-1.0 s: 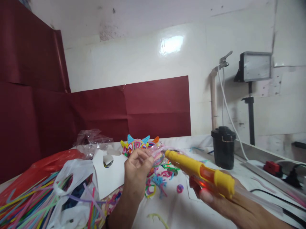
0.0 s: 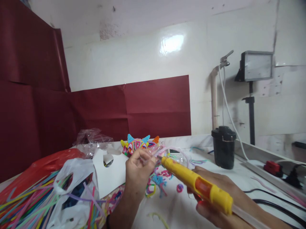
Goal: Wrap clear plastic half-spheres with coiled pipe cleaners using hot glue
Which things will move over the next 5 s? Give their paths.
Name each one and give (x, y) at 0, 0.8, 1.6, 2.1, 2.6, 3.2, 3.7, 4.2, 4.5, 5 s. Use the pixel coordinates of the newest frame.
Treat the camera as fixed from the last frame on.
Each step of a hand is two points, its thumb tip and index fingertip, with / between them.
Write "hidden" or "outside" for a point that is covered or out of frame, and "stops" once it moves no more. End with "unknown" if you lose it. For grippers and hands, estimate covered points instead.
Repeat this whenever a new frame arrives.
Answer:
yellow hot glue gun: (200, 186) (163, 228) outside stops
clear half-sphere wrapped with pipe cleaners: (153, 157) (150, 157) (174, 169) (175, 171) (177, 170) (180, 171) (183, 173) (187, 179) (187, 180) (176, 173)
left hand: (155, 157)/(149, 162) (146, 152)/(141, 157) (171, 167)/(164, 170) (173, 170)/(166, 172) (172, 169)/(164, 171) (173, 171)/(165, 172) (176, 173)/(168, 174) (178, 176)/(170, 176) (177, 176)/(170, 177) (166, 169)/(160, 171)
right hand: (190, 199)/(196, 200) outside (188, 168)/(185, 165) (193, 165)/(185, 169) (191, 164)/(190, 167) (188, 170)/(192, 164) (192, 171)/(193, 161) (197, 177)/(193, 165) (200, 179)/(199, 167) (187, 170)/(189, 158)

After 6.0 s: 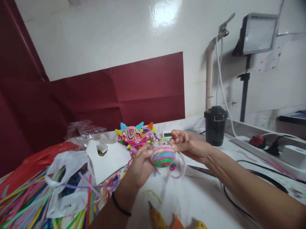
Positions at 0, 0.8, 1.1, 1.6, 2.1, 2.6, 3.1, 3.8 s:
clear half-sphere wrapped with pipe cleaners: (164, 156) (163, 157) (163, 159) (164, 164) (162, 164) (162, 162) (163, 162) (159, 157)
left hand: (154, 151)/(149, 154) (156, 152)/(152, 154) (159, 151)/(158, 152) (164, 158)/(160, 160) (161, 160)/(158, 160) (159, 157)/(155, 158) (162, 157)/(159, 160) (159, 156)/(156, 157)
right hand: (172, 151)/(178, 139) (170, 153)/(176, 141) (169, 155)/(174, 143) (167, 161)/(170, 146) (166, 161)/(168, 148) (166, 158)/(168, 145) (163, 159)/(167, 147) (166, 151)/(167, 155)

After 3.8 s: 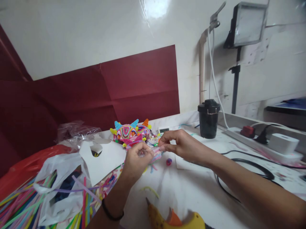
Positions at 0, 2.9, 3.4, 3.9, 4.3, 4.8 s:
yellow hot glue gun: (175, 221) hidden hidden (183, 141) (176, 144) (180, 146)
clear half-sphere wrapped with pipe cleaners: (153, 154) hidden (116, 142) (123, 145) (122, 146) (121, 147)

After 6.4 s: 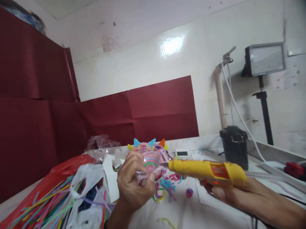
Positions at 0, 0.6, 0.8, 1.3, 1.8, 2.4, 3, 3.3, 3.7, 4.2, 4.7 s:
yellow hot glue gun: (209, 172) (207, 166) (209, 170) (212, 180) (214, 187) (213, 177) (214, 175) (215, 179) (217, 183) (218, 187) (217, 182)
clear half-sphere wrapped with pipe cleaners: (150, 164) (151, 165) (151, 164) (153, 163) (154, 164) (153, 163) (155, 166) stops
right hand: (211, 191)/(196, 183) (209, 184)/(194, 177) (210, 189)/(195, 182) (211, 197)/(202, 195) (208, 193)/(214, 198) (211, 186)/(209, 190) (214, 188)/(216, 192) (212, 190)/(216, 194) unknown

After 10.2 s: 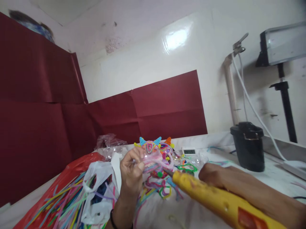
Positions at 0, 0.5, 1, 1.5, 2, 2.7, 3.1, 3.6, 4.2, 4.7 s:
clear half-sphere wrapped with pipe cleaners: (152, 162) (150, 161) (160, 164) (174, 170) (176, 171) (180, 174) (184, 176) (184, 177) (183, 177) (185, 180)
left hand: (144, 162)/(140, 168) (141, 163)/(137, 168) (153, 164)/(148, 171) (170, 171)/(165, 177) (173, 172)/(168, 179) (175, 172)/(168, 178) (174, 174)/(167, 179) (175, 173)/(168, 176) (174, 170)/(166, 175) (173, 169)/(170, 175)

